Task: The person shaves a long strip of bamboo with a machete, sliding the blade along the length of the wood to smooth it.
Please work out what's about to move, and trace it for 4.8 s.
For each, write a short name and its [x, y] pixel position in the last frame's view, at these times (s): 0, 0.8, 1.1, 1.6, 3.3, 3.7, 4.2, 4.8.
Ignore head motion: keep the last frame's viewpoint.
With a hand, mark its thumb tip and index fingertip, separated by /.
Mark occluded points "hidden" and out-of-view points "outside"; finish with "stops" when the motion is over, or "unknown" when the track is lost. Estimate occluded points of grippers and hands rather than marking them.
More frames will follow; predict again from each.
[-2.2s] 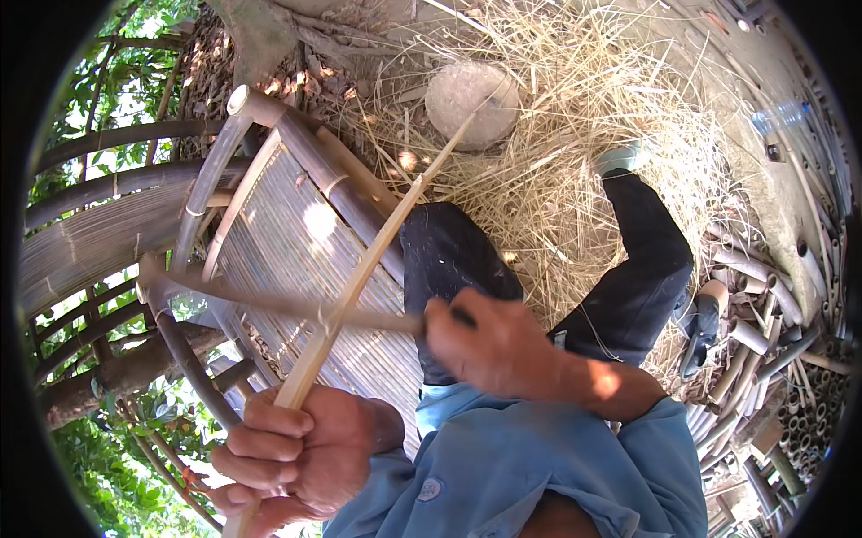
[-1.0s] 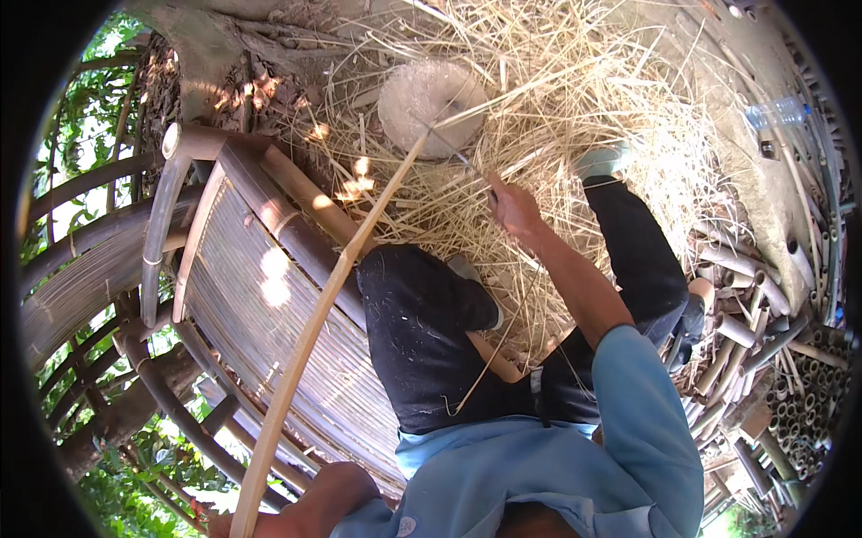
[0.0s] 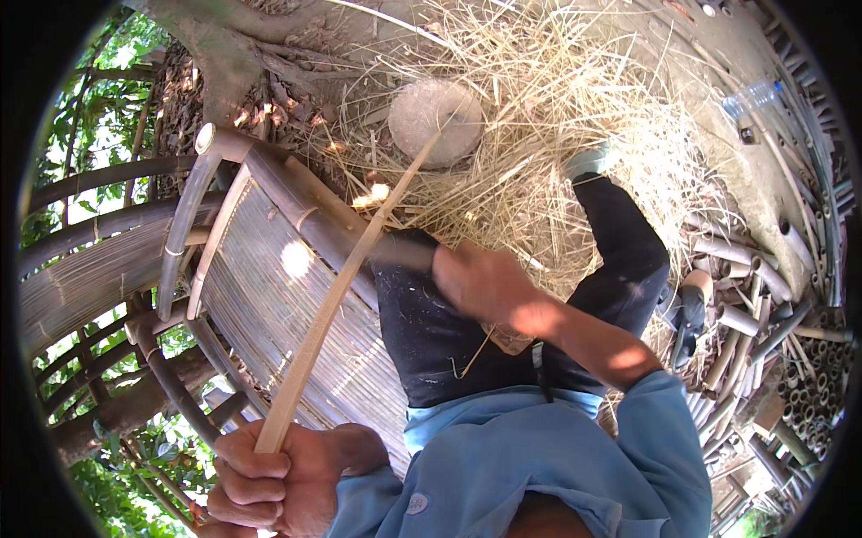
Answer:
long bamboo strip: [347, 273] [255, 62] [112, 46] [345, 95] [467, 156] [501, 155] [487, 184] [511, 209]
machete with black handle: [411, 256] [527, 150] [583, 101] [533, 78] [450, 210] [550, 82] [530, 97] outside
left hand: outside/[256, 531] [365, 86]/[361, 66] [143, 68]/[157, 34] [364, 249]/[372, 217] [422, 338]/[441, 295] [441, 398]/[455, 355] [424, 348]/[452, 315] [433, 428]/[437, 393]
right hand: [447, 274]/[443, 258] [544, 203]/[557, 190] [575, 180]/[584, 188] [569, 167]/[577, 174] [493, 253]/[547, 215] [578, 159]/[601, 162] [582, 171]/[600, 169] [653, 45]/[666, 98]

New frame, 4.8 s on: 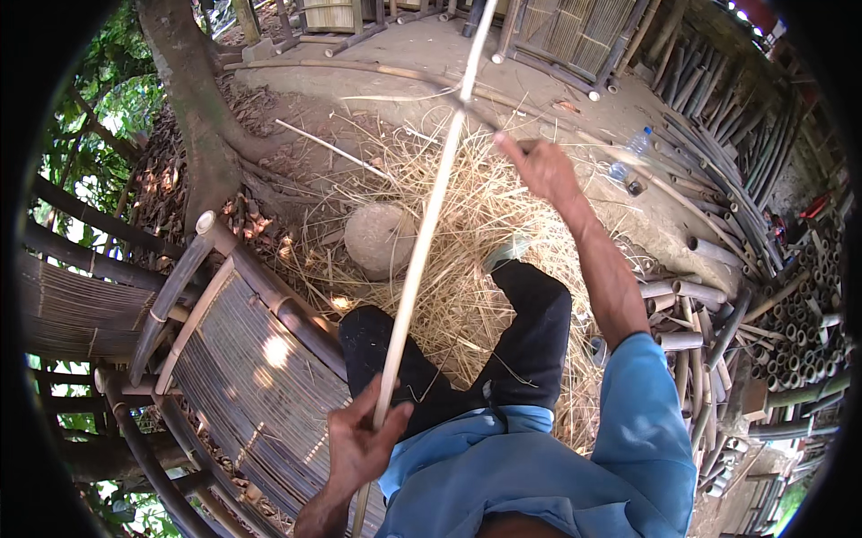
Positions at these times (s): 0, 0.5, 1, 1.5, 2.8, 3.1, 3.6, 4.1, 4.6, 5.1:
long bamboo strip: [426, 235] [385, 263] [394, 255] [377, 312] [312, 383] [333, 397] [341, 403] [346, 384] [340, 364] [324, 388]
machete with black handle: [482, 118] [387, 283] [414, 199] [485, 163] [368, 340] [384, 364] [328, 419] [331, 407] [374, 285] [400, 268]
left hand: [399, 397]/[398, 377] [391, 328]/[393, 301] [384, 385]/[386, 361] [289, 444]/[293, 424] outside outside outside outside outside outside
right hand: [495, 143]/[520, 174] [420, 297]/[452, 285] [445, 222]/[473, 237] [463, 175]/[464, 193] [410, 370]/[401, 351] [403, 394]/[404, 377] [398, 411]/[395, 403] [402, 377]/[406, 373] [408, 307]/[410, 303] [418, 285]/[421, 283]

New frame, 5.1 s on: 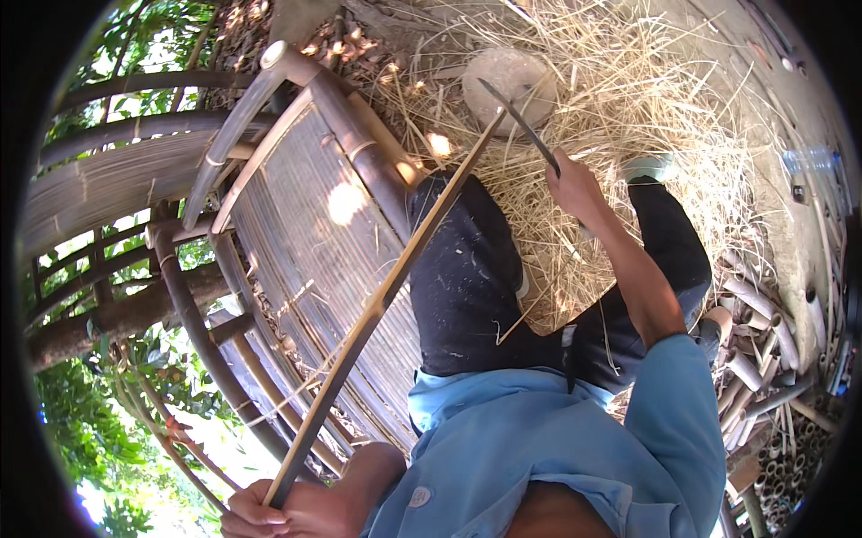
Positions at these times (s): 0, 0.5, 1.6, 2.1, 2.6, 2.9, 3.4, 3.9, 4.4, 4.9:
long bamboo strip: [380, 301] [411, 346] [416, 298] [411, 320] [410, 391] [418, 373] [417, 314] [417, 301] [427, 349] [427, 343]
machete with black handle: [533, 139] [353, 433] [500, 149] [507, 162] [367, 416] [370, 431] [495, 168] [532, 130] [379, 429] [426, 283]
right hand: [549, 169]/[553, 165] [457, 403]/[463, 398] [540, 196]/[539, 190] [544, 217]/[551, 212] [464, 402]/[468, 397] [463, 396]/[471, 387] [530, 209]/[533, 204] [547, 158]/[548, 148] [477, 414]/[487, 412] [489, 346]/[494, 334]

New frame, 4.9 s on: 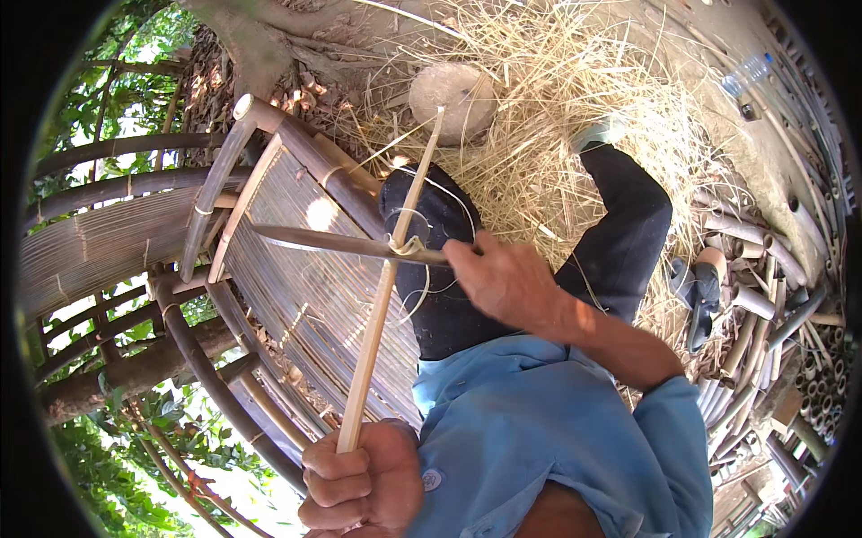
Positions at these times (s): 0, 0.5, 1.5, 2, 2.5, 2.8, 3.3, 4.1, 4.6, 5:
long bamboo strip: [385, 285] [383, 259] [368, 242] [359, 198] [379, 135] [380, 144] [379, 159] [408, 117] [434, 105] [426, 116]
machete with black handle: [384, 250] [426, 163] [357, 235] [402, 171] [483, 141] [378, 174] [474, 135] [484, 132] [447, 103] [413, 138]
left hand: outside outside/[334, 534] outside outside/[219, 483] [172, 353]/[217, 217] [162, 283]/[213, 213] [151, 282]/[186, 219] [247, 139]/[289, 88] [345, 39]/[374, 32] [317, 36]/[357, 43]
right hand: [454, 296]/[455, 284] [471, 180]/[468, 173] [452, 272]/[454, 260] [476, 199]/[474, 189] [496, 162]/[502, 159] [444, 186]/[446, 173] [489, 161]/[490, 156] [508, 159]/[521, 155] [478, 133]/[489, 128] [478, 137]/[483, 140]

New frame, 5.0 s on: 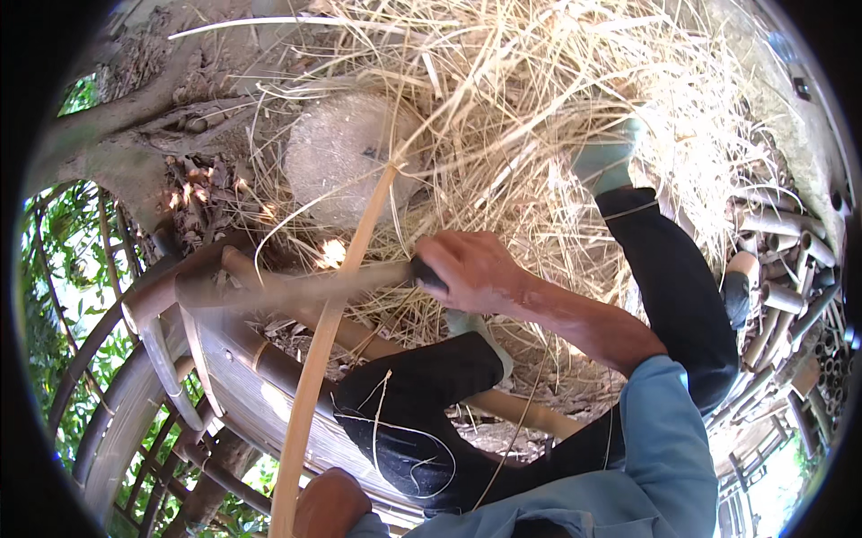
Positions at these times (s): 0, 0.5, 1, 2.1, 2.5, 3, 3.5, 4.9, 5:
long bamboo strip: [329, 323] [345, 319] [319, 303] [311, 306] [304, 314] [299, 311] [294, 311] [276, 416] [271, 432]
machete with black handle: [337, 284] [443, 150] [378, 202] [438, 183] [422, 177] [367, 229] [449, 170] [495, 122] [469, 117]
right hand: [435, 238]/[445, 233] [468, 186]/[479, 170] [439, 236]/[442, 220] [448, 217]/[449, 208] [473, 202]/[474, 193] [443, 243]/[445, 231] [471, 211]/[469, 204] [438, 223]/[470, 195] [436, 221]/[464, 195]

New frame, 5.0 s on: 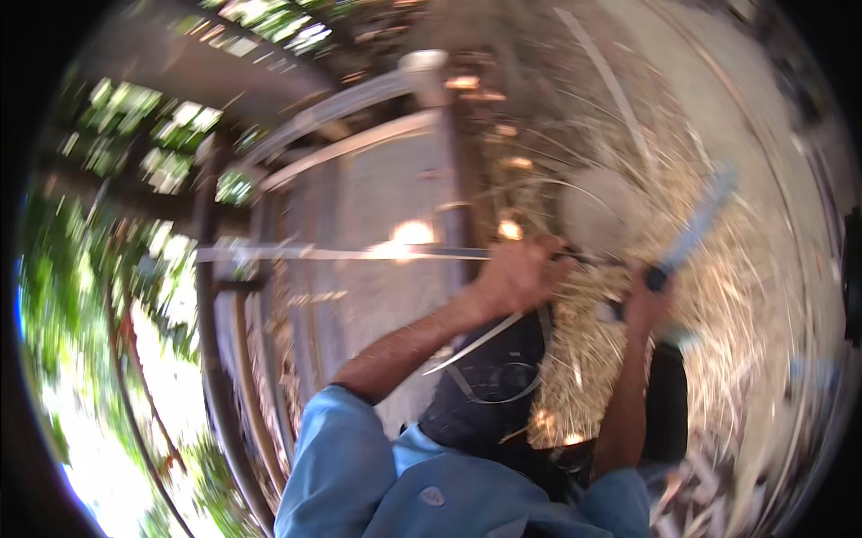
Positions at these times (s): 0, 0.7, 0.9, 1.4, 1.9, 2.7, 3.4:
long bamboo strip: [418, 253] [506, 217] [508, 220] [512, 215] [507, 213] [502, 216] [510, 213]
machete with black handle: [681, 246] [641, 247] [626, 233] [621, 228] [622, 220] [612, 230] [621, 226]
left hand: [566, 264]/[555, 249] [560, 221]/[549, 218] [559, 224]/[548, 220] [559, 219]/[549, 216] [558, 218]/[548, 214] [557, 221]/[547, 217] [562, 217]/[554, 214]
right hand: [636, 264]/[648, 267] [625, 281]/[639, 275] [616, 268]/[627, 263] [610, 260]/[622, 259] [613, 254]/[625, 253] [604, 263]/[614, 269] [609, 262]/[620, 265]

